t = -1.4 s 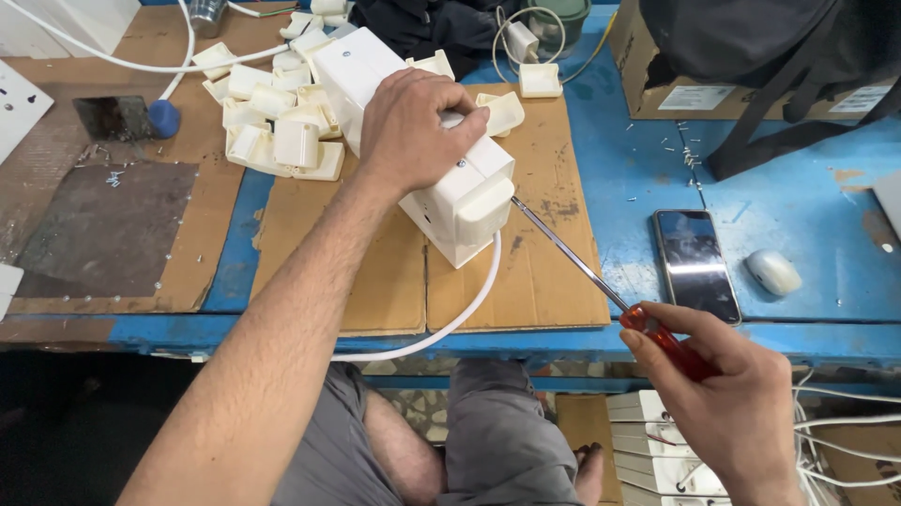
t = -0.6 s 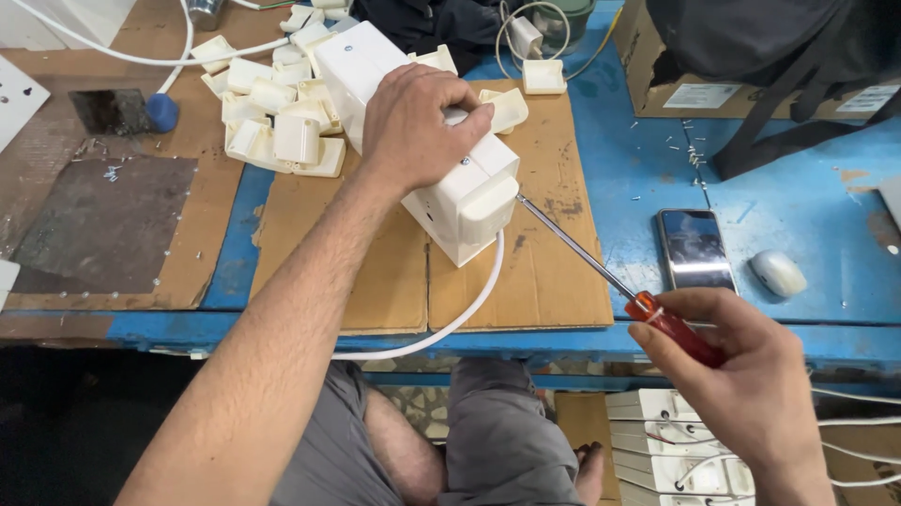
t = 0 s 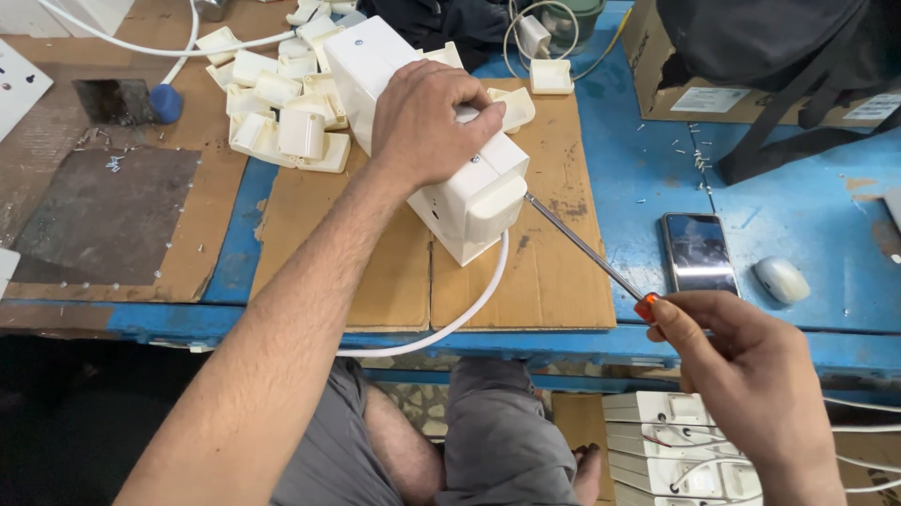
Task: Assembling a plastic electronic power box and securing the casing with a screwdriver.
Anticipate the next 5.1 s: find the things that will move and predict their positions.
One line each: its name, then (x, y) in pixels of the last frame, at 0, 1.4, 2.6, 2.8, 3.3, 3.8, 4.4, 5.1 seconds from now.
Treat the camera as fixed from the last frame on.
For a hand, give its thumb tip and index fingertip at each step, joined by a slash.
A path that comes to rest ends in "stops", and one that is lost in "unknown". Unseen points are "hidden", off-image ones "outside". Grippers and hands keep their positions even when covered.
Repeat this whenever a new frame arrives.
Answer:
red-handled screwdriver: (633, 292) (625, 291) (620, 306) (622, 300) (615, 310) (623, 303) (615, 302) (614, 304)
right hand: (661, 311)/(662, 307) (636, 323)/(656, 298) (655, 318)/(633, 332) (632, 334)/(648, 311) (641, 324)/(624, 325) (655, 315)/(639, 322) (638, 321)/(639, 323) (650, 321)/(629, 315)

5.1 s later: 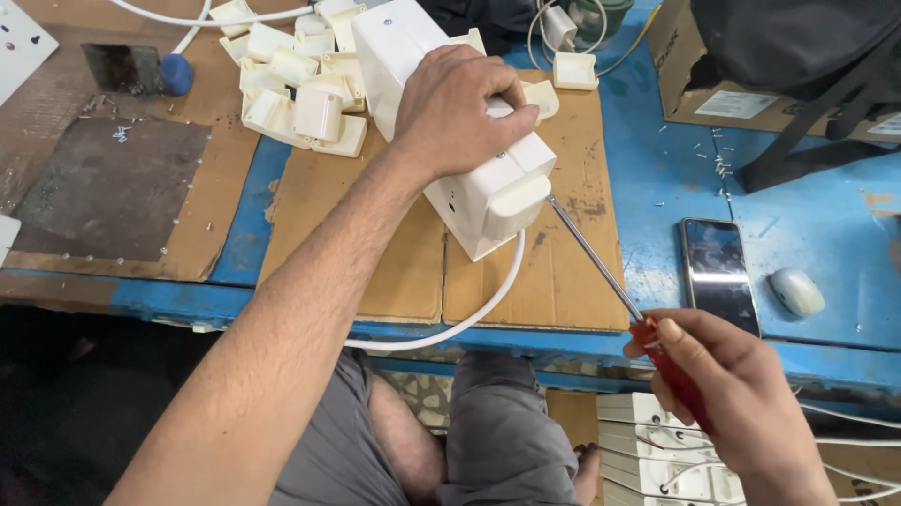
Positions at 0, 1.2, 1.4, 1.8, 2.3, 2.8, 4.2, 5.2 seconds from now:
right hand: (668, 328)/(645, 321) (654, 333)/(651, 324) (672, 325)/(641, 322) (660, 332)/(667, 318) (660, 347)/(674, 324) (670, 328)/(662, 327) (665, 324)/(652, 317) (677, 310)/(647, 317)

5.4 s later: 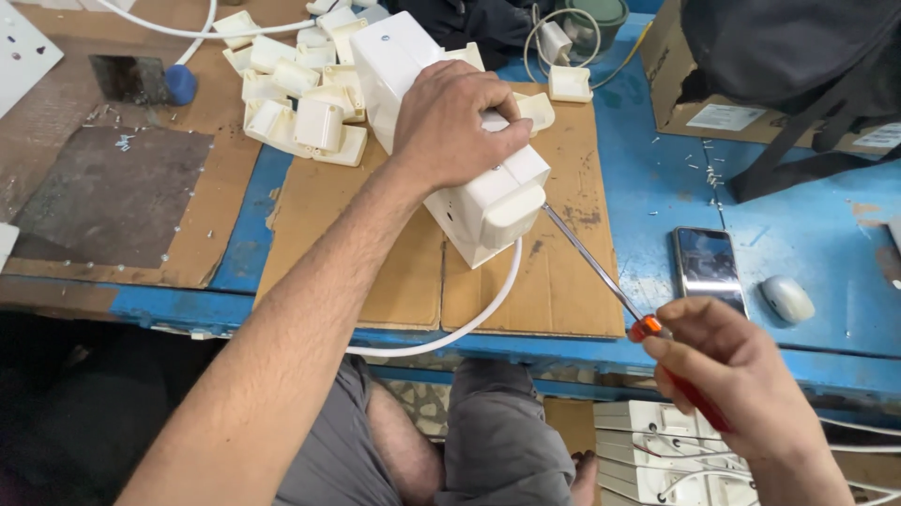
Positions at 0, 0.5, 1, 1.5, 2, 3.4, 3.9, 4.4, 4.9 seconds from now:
red-handled screwdriver: (633, 313) (630, 314) (638, 311) (633, 311) (636, 307) (577, 357) (574, 347) stops
right hand: (661, 335)/(656, 321) (660, 331)/(653, 328) (639, 350)/(671, 320) (647, 340)/(658, 317) (643, 337)/(654, 318) (590, 403)/(607, 365) (580, 387)/(595, 355) (603, 376)/(577, 362) (591, 370)/(583, 364)

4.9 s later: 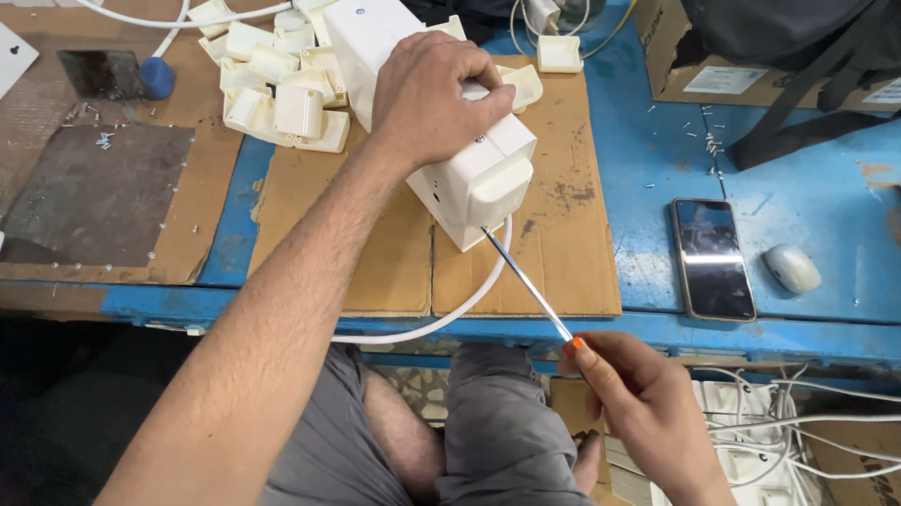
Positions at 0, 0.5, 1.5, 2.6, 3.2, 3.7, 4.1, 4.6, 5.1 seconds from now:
red-handled screwdriver: (563, 332) (566, 335) (573, 327) (561, 325) (572, 326) (569, 329) (561, 323) (648, 260) (617, 243)
right hand: (584, 352)/(576, 347) (580, 372)/(581, 347) (577, 351)/(595, 326) (575, 345)/(577, 341) (579, 366)/(588, 322) (578, 332)/(564, 338) (592, 334)/(571, 339) (651, 302)/(669, 268) (525, 223)/(511, 233)

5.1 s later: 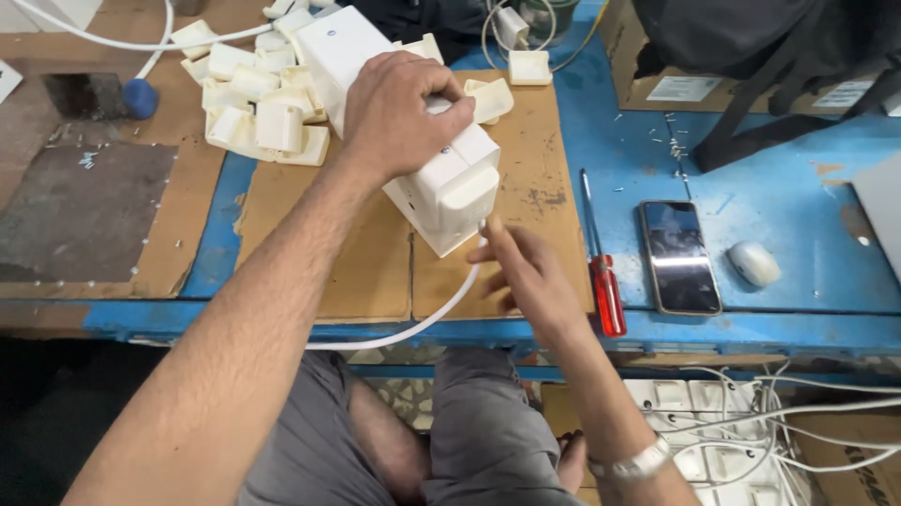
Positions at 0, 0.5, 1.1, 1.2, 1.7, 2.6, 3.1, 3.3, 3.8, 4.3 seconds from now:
white power box with cable: (398, 129) (390, 126) (383, 131) (376, 130) (340, 160) (343, 176) (341, 177) (340, 179) (333, 178) (331, 187)
left hand: (466, 104)/(451, 107) (458, 107)/(446, 111) (449, 105)/(436, 112) (436, 108)/(426, 114) (299, 120)/(299, 121) (262, 164)/(306, 161) (262, 164)/(305, 160) (262, 166)/(308, 157) (255, 162)/(293, 152) (269, 181)/(288, 164)
right hand: (500, 224)/(488, 236) (479, 183)/(458, 220) (472, 194)/(455, 228) (463, 196)/(447, 230) (374, 249)/(405, 240) (361, 284)/(389, 261) (413, 274)/(430, 251) (417, 277)/(430, 267) (414, 284)/(426, 267) (415, 291)/(430, 273)

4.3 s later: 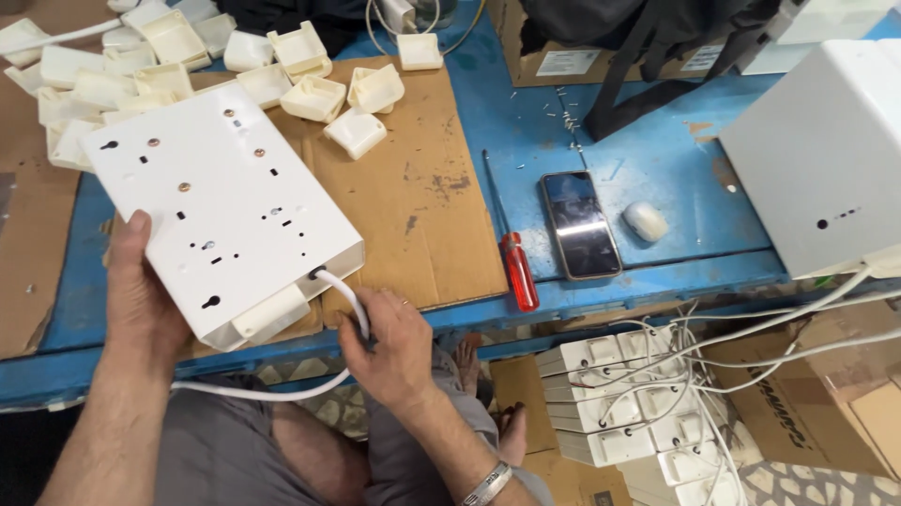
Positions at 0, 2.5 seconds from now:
white power box with cable: (225, 214) (236, 241)
right hand: (342, 317)/(355, 295) (299, 384)/(299, 379)

